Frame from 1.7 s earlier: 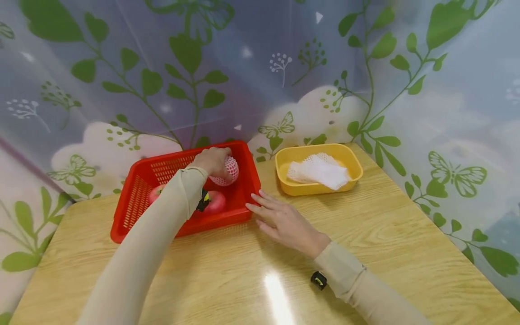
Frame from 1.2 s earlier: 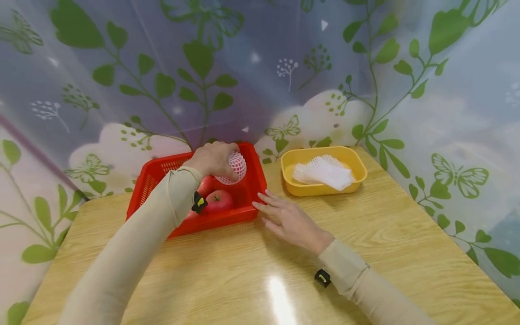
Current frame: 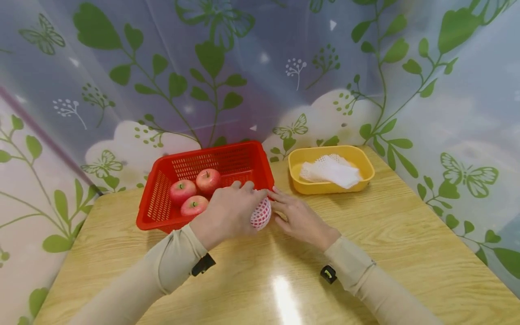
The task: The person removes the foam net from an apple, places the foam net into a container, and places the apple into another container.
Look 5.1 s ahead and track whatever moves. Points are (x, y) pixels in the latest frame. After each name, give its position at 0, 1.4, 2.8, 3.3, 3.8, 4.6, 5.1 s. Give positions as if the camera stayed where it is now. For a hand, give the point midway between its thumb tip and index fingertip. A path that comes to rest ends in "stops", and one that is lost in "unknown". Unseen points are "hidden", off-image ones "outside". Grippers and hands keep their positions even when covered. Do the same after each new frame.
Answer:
red apple: (256, 212) (273, 267) (266, 265) (266, 266) (265, 266) (262, 269) (262, 271)
white foam net: (259, 213) (276, 268) stops
left hand: (263, 209) (275, 264) (265, 260) (263, 259) (262, 258) (262, 262) (264, 262)
right hand: (268, 206) (269, 204) (261, 260) (266, 258) (265, 260) (266, 255) (269, 258)

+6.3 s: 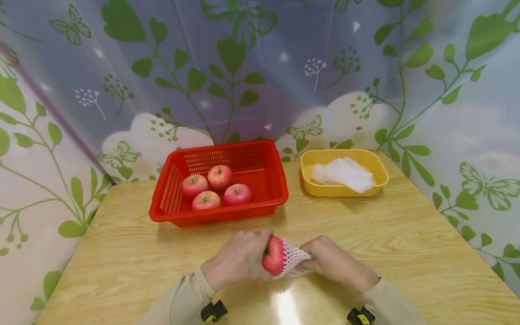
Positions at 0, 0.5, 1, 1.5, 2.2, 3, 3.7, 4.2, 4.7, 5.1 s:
white foam net: (293, 260) (290, 261) (292, 264) (325, 262) (357, 188) (343, 171) stops
left hand: (270, 255) (270, 257) (271, 257) (272, 257) (277, 245) (273, 243) (275, 244) (277, 247) (281, 253) (281, 257)
right hand: (294, 261) (287, 261) (294, 267) (324, 262) (353, 191) (340, 174) (331, 178) (327, 179) (282, 199) (277, 203)

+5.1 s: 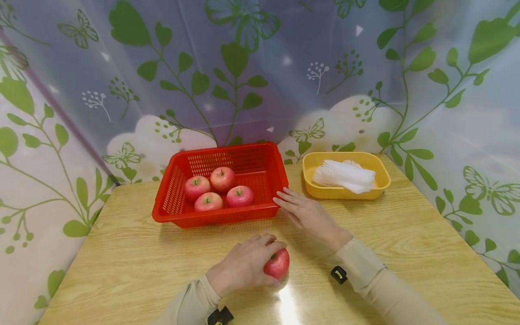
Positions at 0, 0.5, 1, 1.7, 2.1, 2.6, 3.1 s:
red apple: (274, 263) (273, 263) (263, 237) (249, 183) (252, 169) (254, 167) (252, 173)
left hand: (282, 259) (280, 259) (269, 235) (255, 183) (259, 172) stops

